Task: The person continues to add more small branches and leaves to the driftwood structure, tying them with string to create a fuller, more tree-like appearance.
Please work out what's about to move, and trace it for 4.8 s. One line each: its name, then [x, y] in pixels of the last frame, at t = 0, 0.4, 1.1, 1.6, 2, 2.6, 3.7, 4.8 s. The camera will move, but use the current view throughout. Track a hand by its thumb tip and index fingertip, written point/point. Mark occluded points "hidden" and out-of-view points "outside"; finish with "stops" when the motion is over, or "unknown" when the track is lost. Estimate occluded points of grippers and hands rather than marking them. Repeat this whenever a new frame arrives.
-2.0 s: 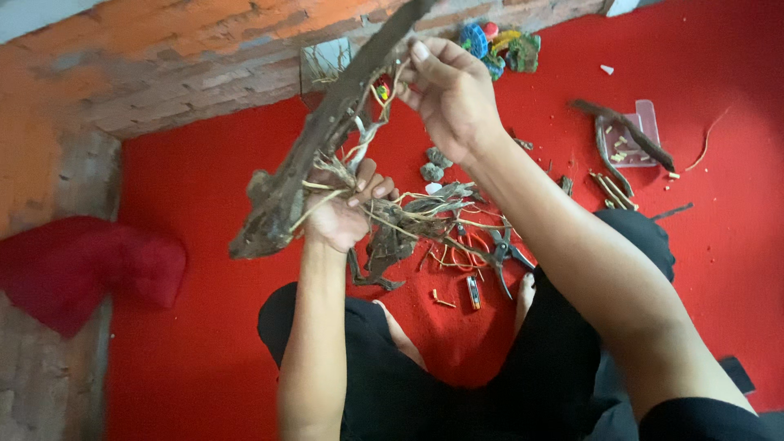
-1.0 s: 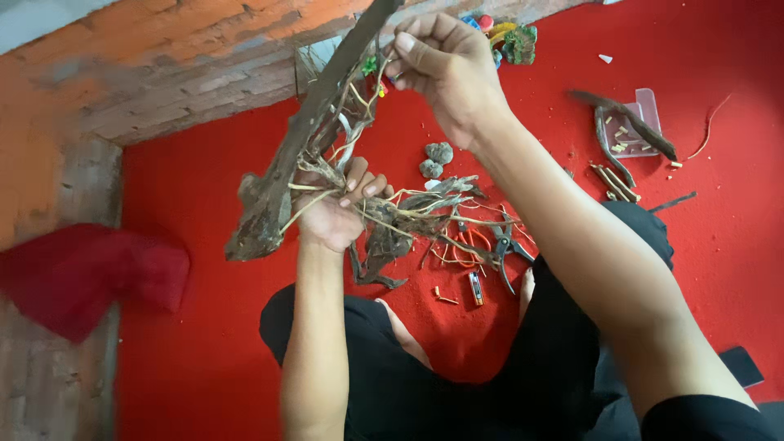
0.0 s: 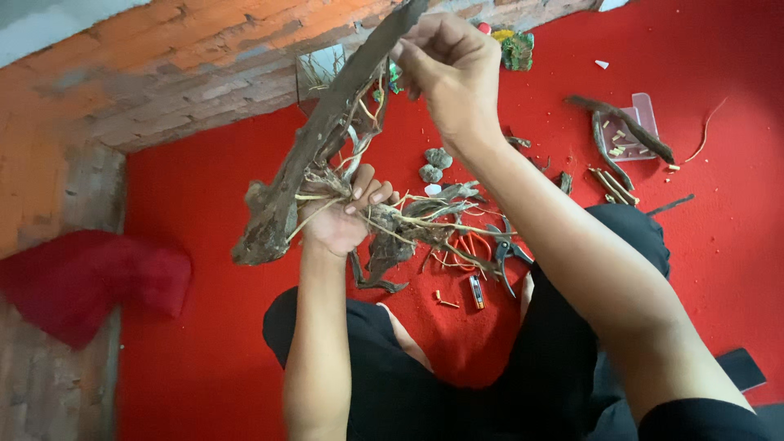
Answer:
driftwood tree sculpture with roots and twigs: [321, 174] [323, 174] [314, 175] [312, 177] [302, 175] [298, 175] [343, 159] [329, 157]
left hand: [331, 167]/[349, 197] [326, 168]/[351, 197] [321, 176]/[340, 193] [302, 175]/[337, 197] [292, 170]/[326, 192] [286, 166]/[323, 191] [348, 163]/[357, 169] [346, 164]/[354, 192]
right hand: [393, 43]/[402, 44] [401, 35]/[413, 54] [398, 76]/[392, 74] [401, 57]/[402, 43] [388, 131]/[384, 127] [387, 165]/[376, 154] [392, 195]/[389, 179] [401, 74]/[417, 69]

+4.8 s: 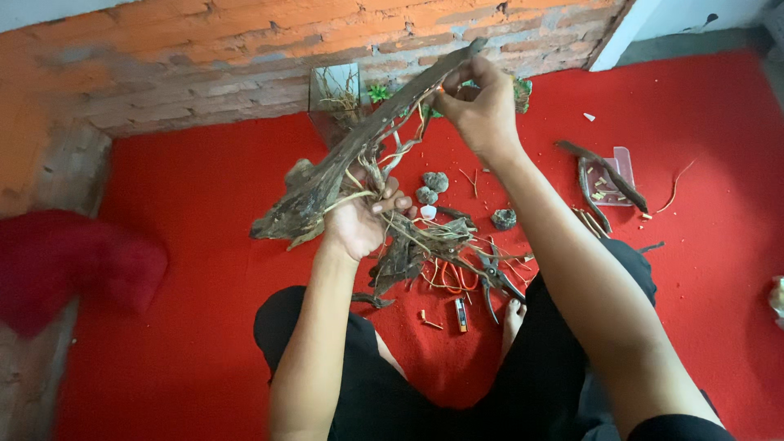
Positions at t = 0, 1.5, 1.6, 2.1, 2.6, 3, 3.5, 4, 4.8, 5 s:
driftwood tree sculpture with roots and twigs: [355, 159] [365, 161] [364, 162] [362, 166] [363, 176] [370, 174] [365, 161] [377, 159] [370, 162] [370, 161]
left hand: [369, 167]/[375, 195] [368, 164]/[382, 195] [368, 166]/[378, 193] [369, 165]/[380, 191] [334, 163]/[378, 166] [367, 163]/[395, 163] [372, 164]/[380, 192] [383, 167]/[391, 193] [375, 167]/[390, 192] [372, 167]/[390, 191]
right hand: [433, 93]/[449, 90] [434, 89]/[453, 72] [441, 93]/[456, 74] [444, 75]/[449, 74] [448, 73]/[458, 75] [447, 87]/[461, 80] [443, 83]/[460, 74] [453, 82]/[470, 81] [448, 78]/[458, 68] [443, 83]/[451, 69]

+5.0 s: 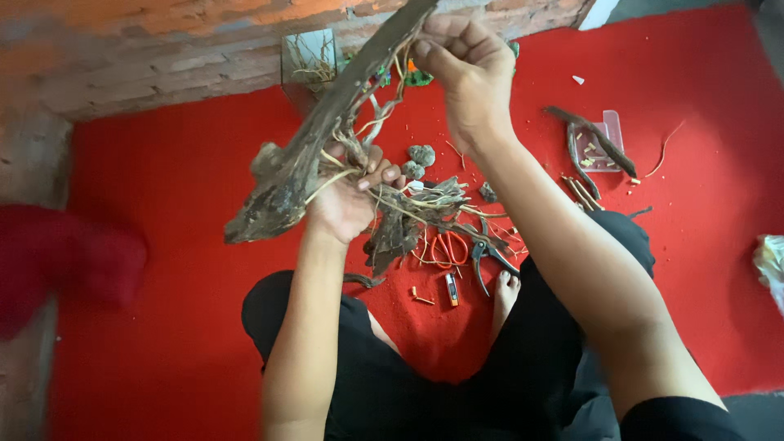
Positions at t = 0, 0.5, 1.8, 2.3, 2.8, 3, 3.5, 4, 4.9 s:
driftwood tree sculpture with roots and twigs: [343, 138] [342, 139] [352, 145] [351, 134] [363, 120] [362, 118] [370, 138] [367, 135] [322, 117]
left hand: [345, 145]/[366, 171] [347, 148]/[364, 173] [325, 138]/[342, 125] [349, 154]/[357, 146] [394, 174]/[377, 148] [385, 165]/[382, 152] [374, 157]/[358, 139] [351, 152]/[340, 140] [347, 128]/[360, 140]
right hand: [419, 46]/[427, 28] [410, 46]/[421, 31] [379, 190]/[376, 177] [379, 186]/[378, 178] [377, 183]/[373, 168] [379, 177]/[375, 162] [369, 165]/[370, 150] [367, 169]/[372, 152] [373, 185]/[368, 145]

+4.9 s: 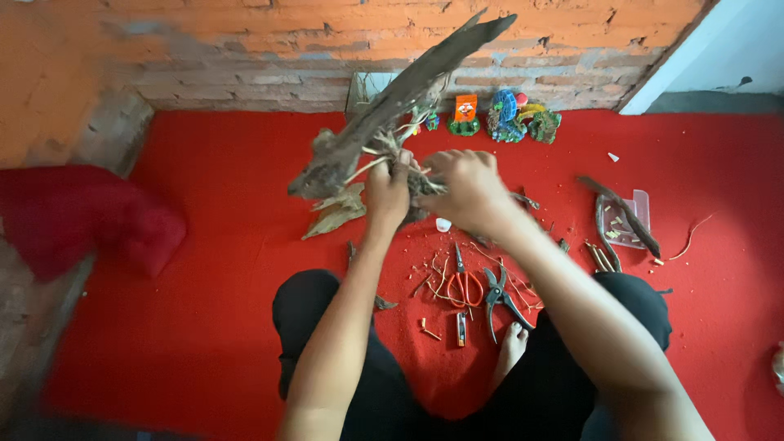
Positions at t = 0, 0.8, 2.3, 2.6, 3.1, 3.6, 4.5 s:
driftwood tree sculpture with roots and twigs: [390, 141] [401, 181] [401, 176] [401, 173] [400, 173] [403, 176] [393, 177]
left hand: [407, 155]/[415, 167] [421, 193]/[419, 210] [396, 180]/[420, 215] [389, 179]/[418, 212] [384, 180]/[416, 209] [380, 183]/[415, 207] [371, 186]/[410, 206]
right hand: [421, 206]/[424, 171] [520, 122]/[521, 116] [451, 142]/[451, 145] [471, 122]/[465, 143] [478, 117]/[465, 137] [476, 123]/[460, 138] [471, 134]/[449, 142]

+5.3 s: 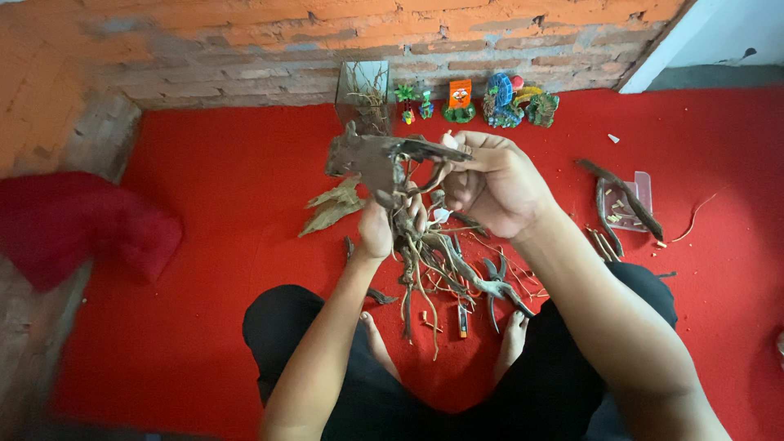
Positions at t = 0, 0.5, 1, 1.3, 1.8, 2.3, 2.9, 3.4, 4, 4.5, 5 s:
driftwood tree sculpture with roots and twigs: [394, 178] [396, 173] [388, 171] [384, 167] [370, 158] [366, 157] [373, 153] [369, 153] [355, 152] [360, 153] [367, 157]
left hand: [373, 189]/[405, 211] [391, 180]/[404, 200] [396, 177]/[413, 209] [388, 172]/[408, 198] [379, 164]/[398, 192] [373, 161]/[394, 190] [381, 159]/[396, 189] [382, 159]/[391, 197] [374, 155]/[382, 197] [378, 161]/[388, 200] [372, 163]/[387, 195]
right hand: [447, 144]/[446, 154] [465, 143]/[468, 134] [483, 138]/[476, 139] [485, 134]/[486, 140] [488, 123]/[495, 123] [478, 122]/[493, 112] [454, 132]/[464, 123] [466, 129]/[477, 125] [464, 124]/[467, 125] [463, 127]/[456, 129] [475, 123]/[471, 131]

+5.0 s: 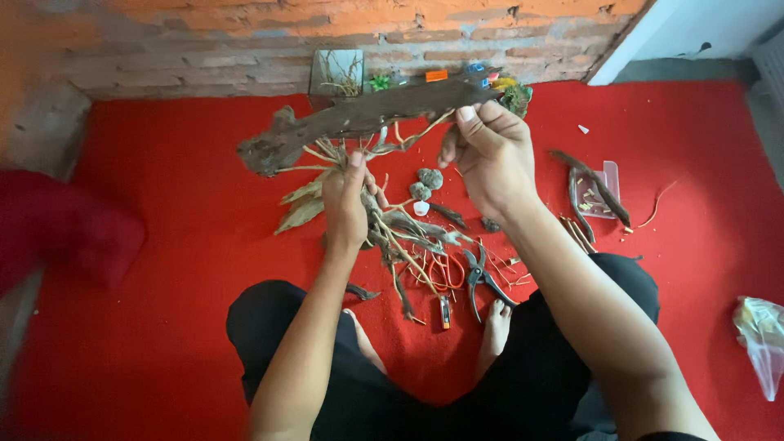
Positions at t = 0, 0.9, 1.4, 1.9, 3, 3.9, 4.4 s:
left hand: [356, 155]/[371, 189] [351, 153]/[373, 184] [361, 160]/[372, 195] [360, 163]/[363, 198] [374, 155]/[375, 194] stops
right hand: [462, 113]/[458, 121] [451, 108]/[448, 108] [458, 123]/[461, 116] [442, 134]/[451, 122] [451, 118]/[453, 121] [480, 109]/[476, 115] [488, 105]/[485, 115]

